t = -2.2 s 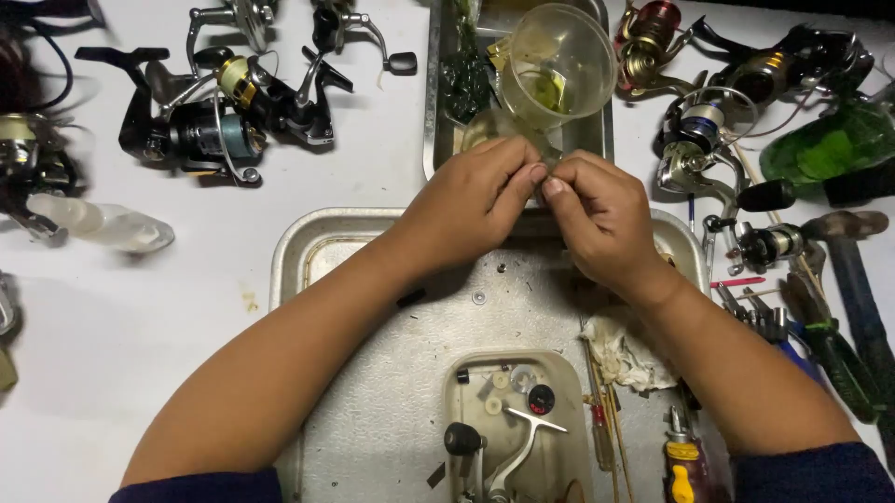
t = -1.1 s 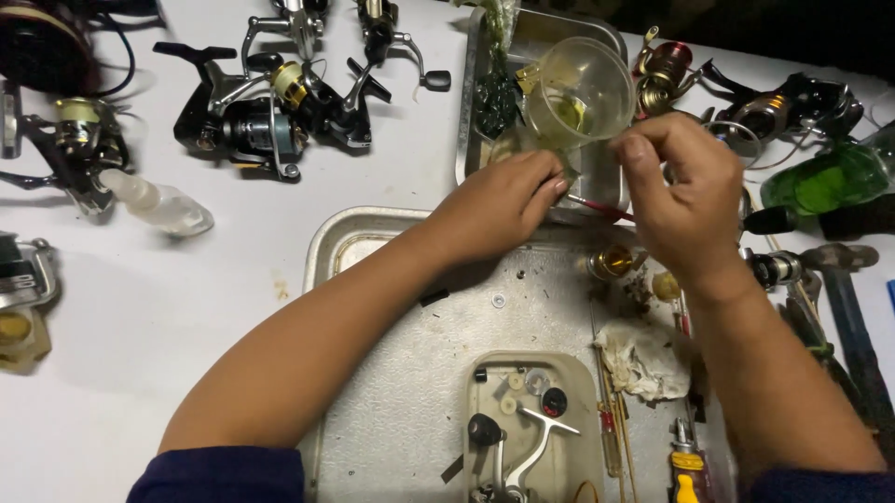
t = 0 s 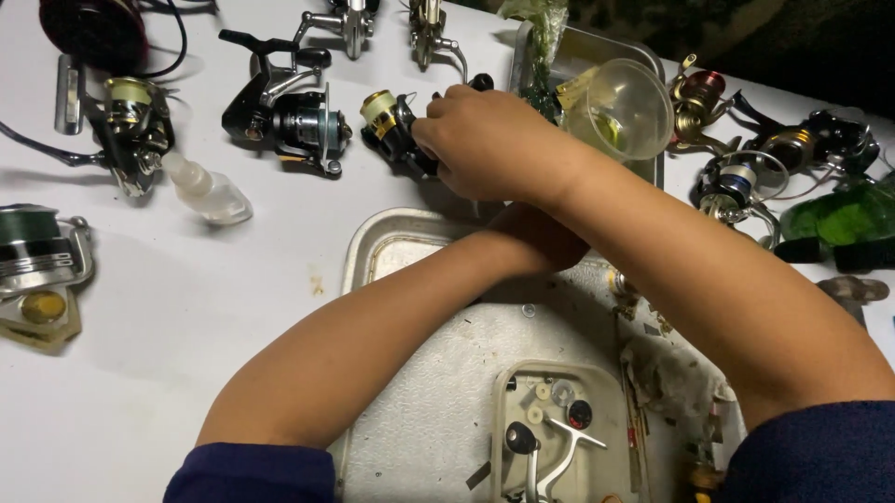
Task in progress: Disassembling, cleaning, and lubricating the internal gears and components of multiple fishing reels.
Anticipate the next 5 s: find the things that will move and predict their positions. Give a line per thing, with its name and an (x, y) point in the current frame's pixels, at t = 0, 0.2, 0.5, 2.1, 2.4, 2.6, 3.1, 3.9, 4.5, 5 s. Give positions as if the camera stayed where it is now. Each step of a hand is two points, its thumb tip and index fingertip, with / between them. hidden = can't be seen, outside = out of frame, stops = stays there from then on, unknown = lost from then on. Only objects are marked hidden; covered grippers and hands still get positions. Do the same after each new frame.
small black reel with gold spool and pale yellow line: (399, 133) (415, 147) (433, 174) stops
large silver and black reel with yellow line: (352, 20) (352, 20) (352, 20) (352, 20) (338, 8) (358, 11) (411, 20) stops
silver reel with blue-banded spool: (730, 189) (730, 189) (730, 189) (730, 189) (730, 189) (730, 189) (741, 196) (760, 208) (727, 207) (722, 208)
black reel with copper-gold spool: (808, 147) (808, 147) (808, 147) (808, 147) (808, 147) (808, 147) (808, 147) (808, 147) (808, 147) (787, 162)
left hand: (518, 215)/(527, 210) (493, 228)/(502, 226) (486, 249)/(494, 249) (600, 224)/(596, 222) (592, 221)/(589, 224) (590, 218)/(587, 223) (616, 186)/(614, 192) (590, 181)/(574, 197) stops
right hand: (449, 160)/(446, 151) (464, 175)/(462, 167) (397, 129)/(391, 113) unknown

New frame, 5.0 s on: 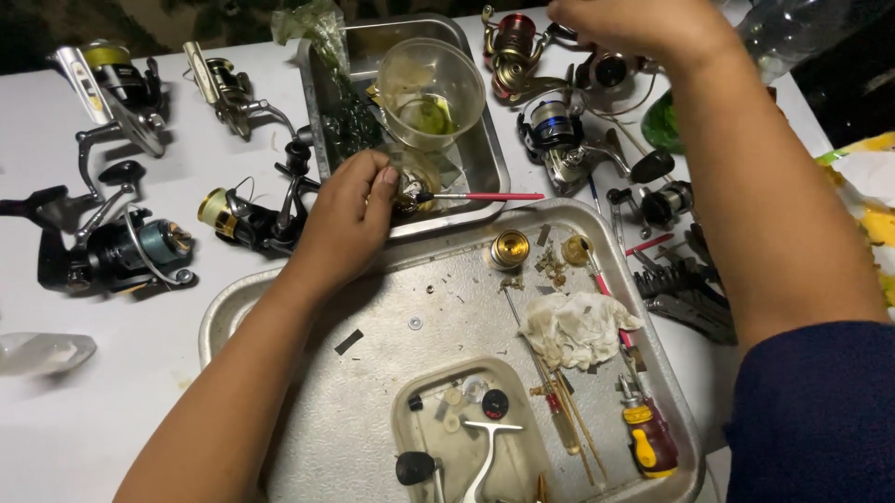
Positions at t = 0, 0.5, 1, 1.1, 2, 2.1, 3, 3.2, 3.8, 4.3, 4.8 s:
black reel with copper-gold spool: (615, 64) (663, 30) (622, 65) (611, 59) (630, 54) stops
small dark piece of sandpaper: hidden hidden hidden hidden hidden hidden (409, 166) (397, 159) (412, 172) (418, 178) (412, 147)
left hand: (390, 174)/(390, 193) (394, 177)/(391, 194) (391, 178)/(390, 194) (391, 179)/(390, 194) (377, 163)/(389, 176) (374, 164)/(386, 176) (409, 177)/(404, 180) (395, 172)/(395, 176) (404, 181)/(403, 186) (415, 191)/(412, 194) (410, 160)/(410, 167)
right hand: (554, 17)/(571, 30) (501, 75)/(493, 13) (584, 64)/(609, 24) (604, 96)/(589, 44) unknown

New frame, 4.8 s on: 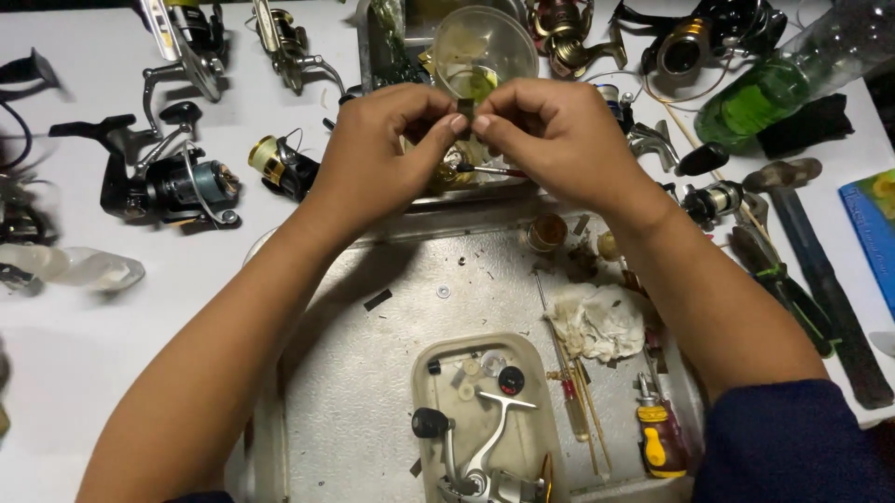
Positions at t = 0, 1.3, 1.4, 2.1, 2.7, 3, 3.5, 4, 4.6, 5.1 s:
small dark piece of sandpaper: (466, 109) (464, 133) (464, 132) (461, 140) stops
left hand: (462, 121)/(460, 129) (456, 141)/(457, 148) (455, 140)/(458, 147) (453, 143)/(455, 151) (456, 143)/(457, 152) stops
right hand: (473, 124)/(471, 129) (470, 136)/(466, 152) (467, 137)/(463, 153) (461, 145)/(459, 158) (468, 145)/(463, 157) (462, 149)/(460, 162) stops

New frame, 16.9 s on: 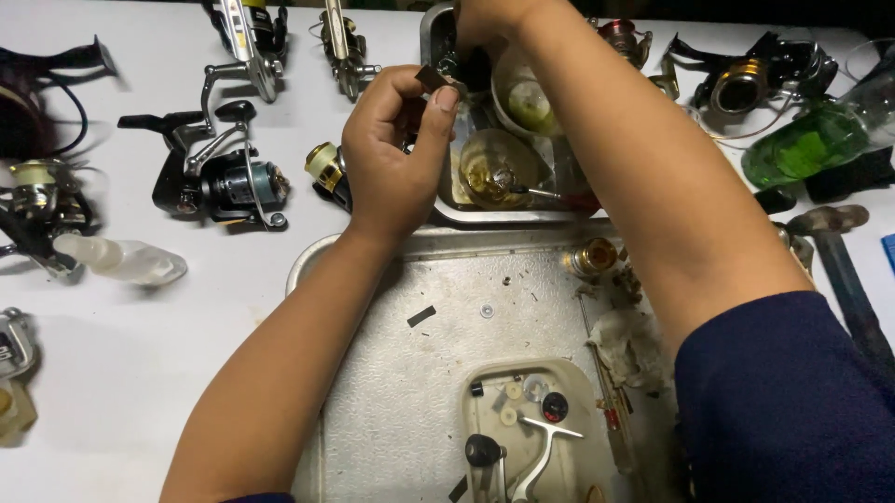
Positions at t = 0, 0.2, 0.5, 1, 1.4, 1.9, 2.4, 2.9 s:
clear plastic cup with yellow liquid: (524, 95) (524, 95) (544, 89) (530, 81) (531, 76) (553, 73) (553, 73) (543, 67)
small dark piece of sandpaper: (431, 80) (429, 88) (440, 93) (446, 96) (446, 99) (491, 125) (523, 94) (504, 128)
left hand: (446, 97)/(447, 106) (445, 99)/(446, 108) (452, 108)/(453, 118) (456, 110)/(457, 118) (457, 113)/(458, 119) (495, 141)/(489, 145) (528, 113)/(525, 125) (510, 145)/(506, 152)

